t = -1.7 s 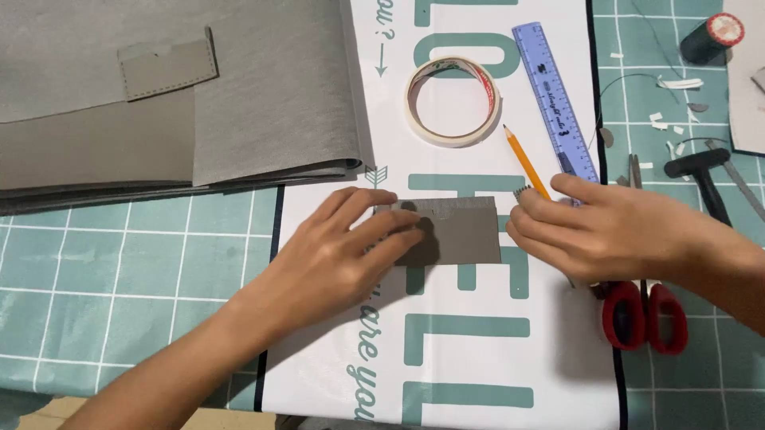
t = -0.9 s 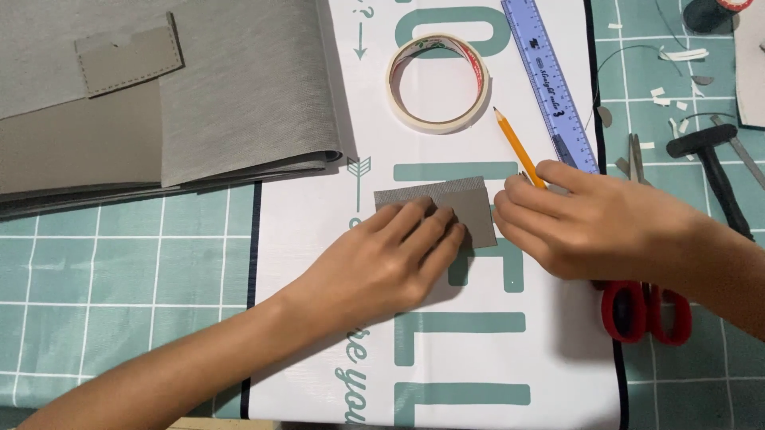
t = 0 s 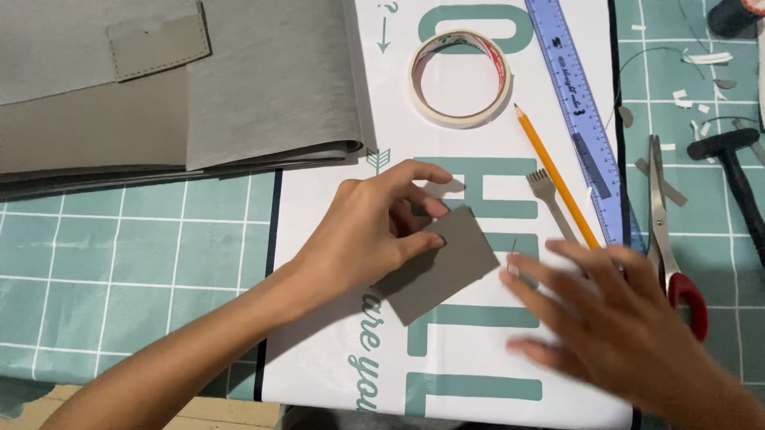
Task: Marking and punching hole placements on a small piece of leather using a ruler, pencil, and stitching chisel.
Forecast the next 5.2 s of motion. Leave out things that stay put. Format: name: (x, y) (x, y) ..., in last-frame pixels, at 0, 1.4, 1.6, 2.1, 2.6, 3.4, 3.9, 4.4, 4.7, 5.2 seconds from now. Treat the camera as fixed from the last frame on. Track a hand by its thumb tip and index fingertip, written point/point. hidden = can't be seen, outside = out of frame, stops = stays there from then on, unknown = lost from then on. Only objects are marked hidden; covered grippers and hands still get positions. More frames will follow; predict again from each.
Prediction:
small gray leather piece with notch: (435, 265) (446, 253) (450, 265) (447, 281) (475, 228) (539, 171) (524, 158) (506, 181) (495, 197) (491, 199)
thin metal needle: (513, 247) hidden (523, 207) (493, 214) (504, 207) (511, 227) (517, 244) (507, 253) (501, 257) (497, 254)
left hand: (436, 245)/(447, 187) (448, 231)/(460, 219) (453, 241)/(466, 228) (452, 245)/(459, 227) (448, 245)/(464, 230) (432, 235)/(449, 225) (461, 242)/(471, 247) (465, 248)/(475, 255) stops
right hand: (511, 346)/(510, 285) (622, 240)/(590, 236) (568, 178)/(577, 171) (503, 193)/(509, 185) (512, 200)/(519, 197) (561, 253)/(549, 238) (545, 234)/(544, 225) (531, 236)/(531, 231) (527, 246)/(529, 237) (515, 236)/(521, 236)

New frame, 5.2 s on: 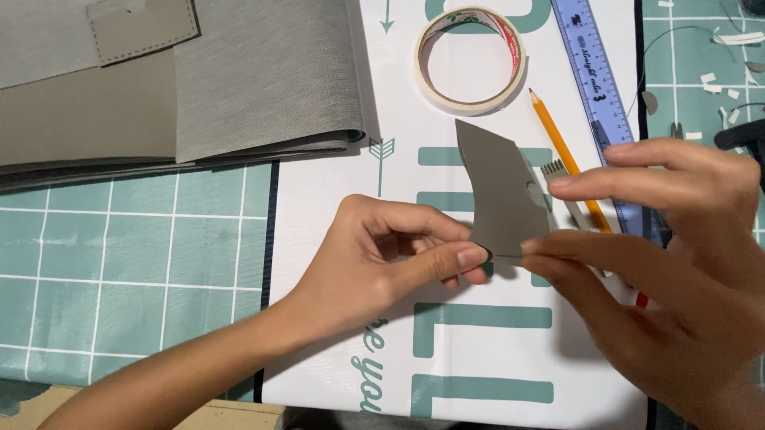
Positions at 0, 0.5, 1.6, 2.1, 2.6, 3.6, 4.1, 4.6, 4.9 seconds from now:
small gray leather piece with notch: (506, 197) (514, 217) (504, 260) (510, 258) (517, 274) (483, 286) (478, 301) (469, 299) (465, 300)
thin metal needle: (510, 257) (515, 253) hidden hidden (512, 257) (507, 230) (506, 255) (504, 244) (508, 239)
left hand: (479, 253)/(488, 258) (467, 267)/(497, 253) (486, 264)/(489, 254) (489, 274)/(490, 257) (493, 268)/(488, 264) (486, 251)/(495, 238) (483, 259)/(490, 244) (479, 255)/(491, 243) (475, 250)/(479, 238)
right hand: (531, 239)/(538, 238) (535, 244)/(544, 236) (517, 249)/(520, 249) (509, 254)/(506, 254) (534, 238)/(541, 242) (530, 227)/(513, 237) (527, 234)/(518, 242) (534, 222)/(515, 235) (543, 211)/(529, 213)

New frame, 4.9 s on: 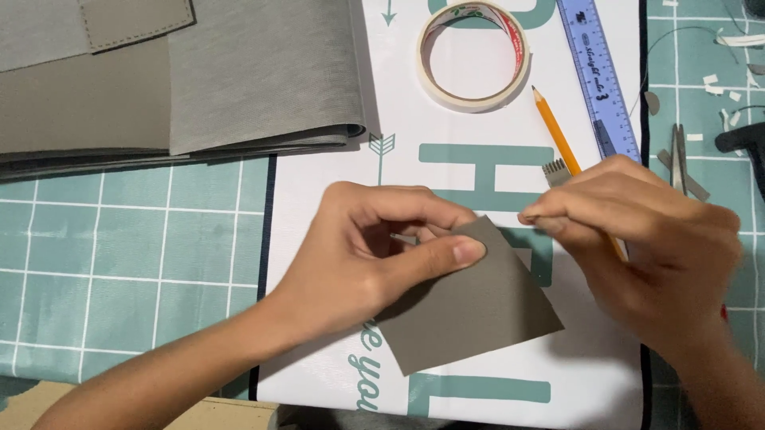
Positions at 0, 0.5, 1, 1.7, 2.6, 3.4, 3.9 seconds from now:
small gray leather piece with notch: (469, 301) (476, 284) (448, 228) (459, 249) (498, 325) (474, 327) (472, 326)
thin metal needle: (512, 239) (521, 229) (518, 284) (503, 308) (508, 321) hidden hidden
left hand: (480, 250)/(483, 238) (486, 254)/(489, 233) (459, 281)/(473, 288) (450, 291)/(474, 299) (488, 309)/(495, 297) (494, 285)/(491, 283) (489, 278)/(483, 277)
right hand: (549, 211)/(534, 213) (539, 230)/(538, 222) (572, 259)/(536, 268) (600, 300)/(526, 288) (555, 289)/(520, 299) (519, 287)/(514, 266) (509, 276)/(510, 262)

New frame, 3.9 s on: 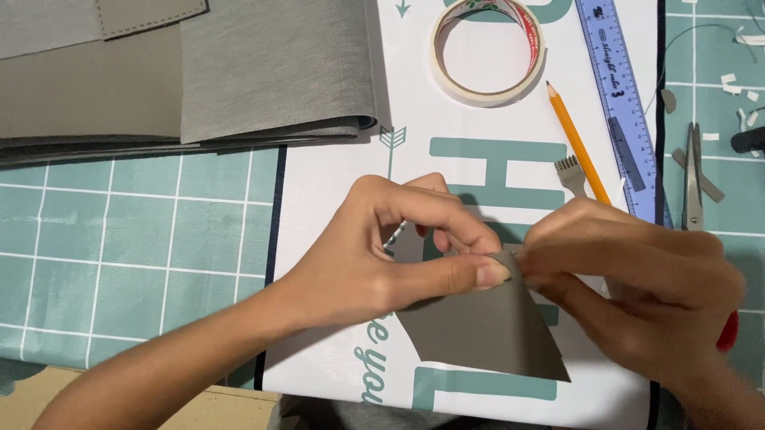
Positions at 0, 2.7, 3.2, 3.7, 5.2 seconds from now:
small gray leather piece with notch: (485, 322) (487, 248) (493, 277) (515, 328) (484, 311)
left hand: (503, 274)/(497, 274) (481, 284)/(485, 308) (479, 279)/(490, 307) (501, 311)/(509, 303) (500, 262)/(497, 254)

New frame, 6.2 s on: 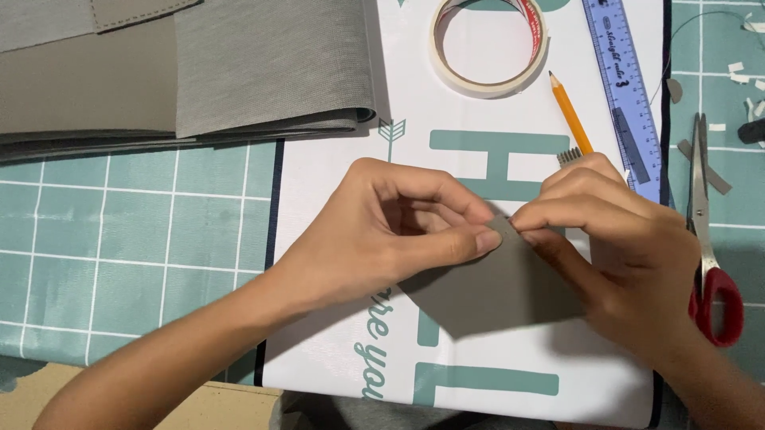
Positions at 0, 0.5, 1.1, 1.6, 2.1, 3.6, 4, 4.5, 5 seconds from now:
small gray leather piece with notch: (493, 283) (472, 290) (491, 313) (484, 209) (467, 188) (464, 184) (462, 188) (462, 198) (500, 240)
thin metal needle: hidden hidden (530, 255) (591, 199) (484, 242) hidden hidden hidden (507, 256)
left hand: (491, 246)/(497, 232) (494, 244)/(495, 237) (506, 280)/(507, 259) (499, 264)/(501, 259) (437, 256)/(432, 246) (446, 253)/(438, 248) (450, 249)/(452, 244) (477, 261)/(465, 254) (487, 263)/(490, 251)
right hand: (524, 228)/(514, 238) (526, 221)/(516, 240) (573, 212)/(540, 240) (613, 197)/(596, 189) (512, 240)/(497, 237) (496, 250)/(507, 274) (518, 239)/(487, 242) (502, 252)/(488, 252) (520, 243)/(511, 243)

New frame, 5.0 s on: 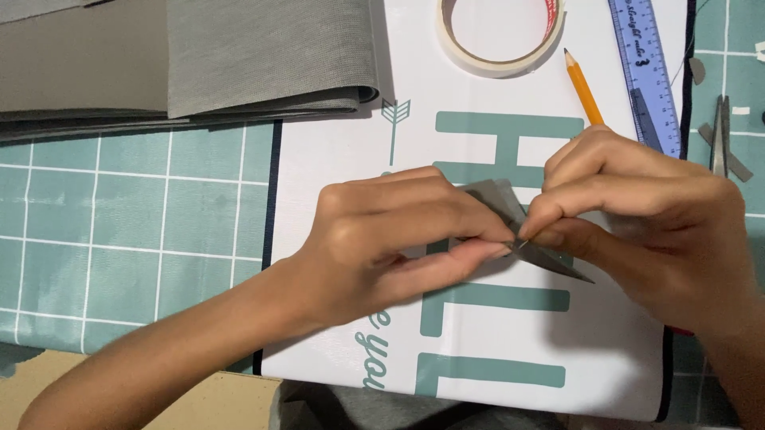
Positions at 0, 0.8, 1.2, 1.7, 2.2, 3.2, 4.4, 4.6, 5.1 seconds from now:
small gray leather piece with notch: (516, 227) (517, 288) (517, 296) (516, 298) (532, 316) (511, 286) (500, 162) stops
thin metal needle: (522, 244) (518, 227) (516, 232) (509, 238) (507, 239) (502, 241) (459, 222) (458, 224) hidden
left hand: (504, 251)/(508, 239) (496, 233)/(497, 229) (501, 237)/(501, 233) (497, 239)/(498, 235) (483, 239)/(494, 227) (485, 249)/(491, 232) (402, 230)/(432, 220) (402, 234)/(431, 222) (402, 231)/(419, 229)
right hand: (537, 230)/(526, 230) (523, 204)/(520, 205) (530, 214)/(530, 214) (533, 229)/(529, 225) (536, 190)/(545, 194) (519, 253)/(519, 230) (514, 217)/(477, 216) (517, 209)/(472, 215) (502, 192)/(508, 241)

